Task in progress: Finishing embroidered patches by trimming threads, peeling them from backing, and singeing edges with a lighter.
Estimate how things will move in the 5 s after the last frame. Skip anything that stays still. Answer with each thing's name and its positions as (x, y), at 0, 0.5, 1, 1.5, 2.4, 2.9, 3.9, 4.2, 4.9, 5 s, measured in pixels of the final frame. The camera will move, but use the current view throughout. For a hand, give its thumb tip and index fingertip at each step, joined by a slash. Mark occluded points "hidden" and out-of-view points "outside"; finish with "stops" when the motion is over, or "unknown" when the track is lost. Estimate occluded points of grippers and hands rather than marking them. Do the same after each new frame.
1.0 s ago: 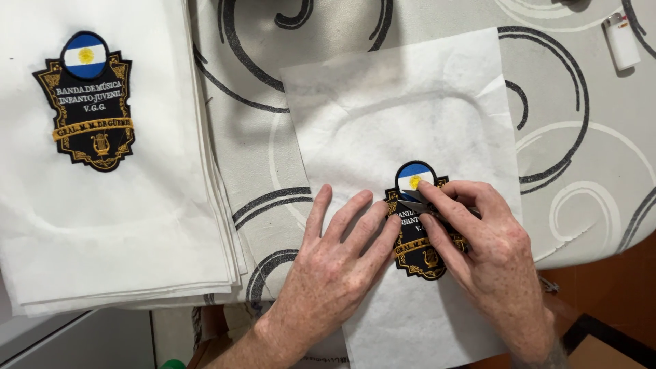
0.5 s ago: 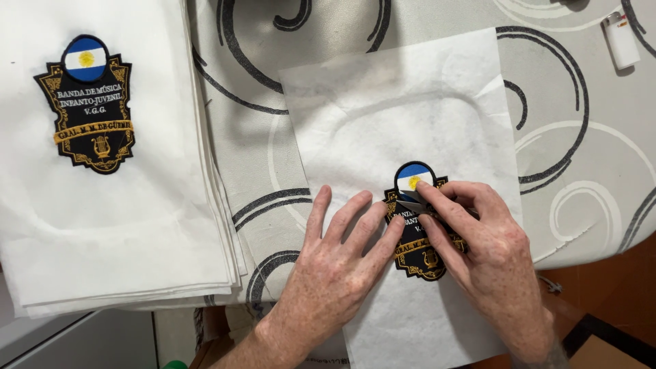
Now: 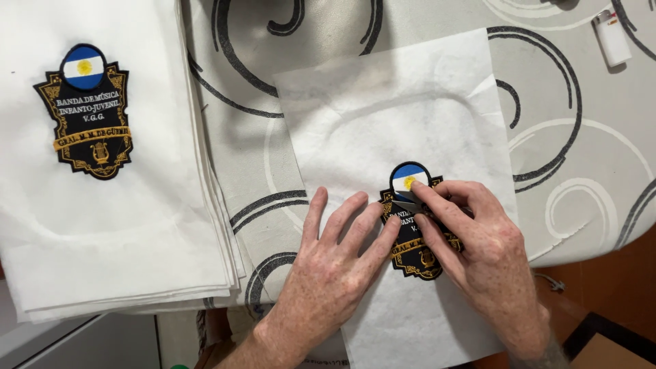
white backing sheet with embroidered patch: (407, 201) (409, 202) (395, 217) (400, 217) (402, 216) (402, 205) (405, 199) (406, 199) stops
small metal thread snips: (417, 207) (418, 208) (455, 229) (451, 213) (455, 211) (463, 236) (458, 234) (458, 234) (454, 233) (463, 227)
left hand: (378, 248)/(393, 221) (382, 246)/(395, 221) (405, 266)/(420, 223) (409, 265)/(427, 230) (410, 268)/(430, 231) (425, 260)/(424, 229) (399, 275)/(433, 246) (402, 277)/(433, 247) (404, 273)/(433, 247) (409, 276)/(425, 252)
right hand: (421, 217)/(416, 179) (425, 218)/(411, 189) (454, 252)/(452, 209) (457, 227)/(451, 189) (465, 218)/(441, 196) (459, 251)/(468, 211) (453, 248)/(457, 213) (452, 248)/(454, 214) (452, 247)/(446, 218) (459, 247)/(468, 206)

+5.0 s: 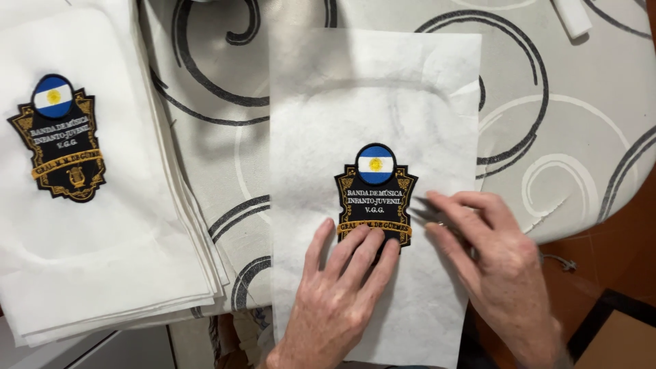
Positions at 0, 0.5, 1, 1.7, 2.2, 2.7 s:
small metal thread snips: (433, 213) (369, 216) stops
left hand: (378, 268)/(394, 242) (365, 272)/(371, 247) (365, 273)/(368, 250) stops
right hand: (431, 234)/(436, 192) (376, 229)/(367, 195) (375, 230)/(365, 197) (374, 230)/(364, 197) stops

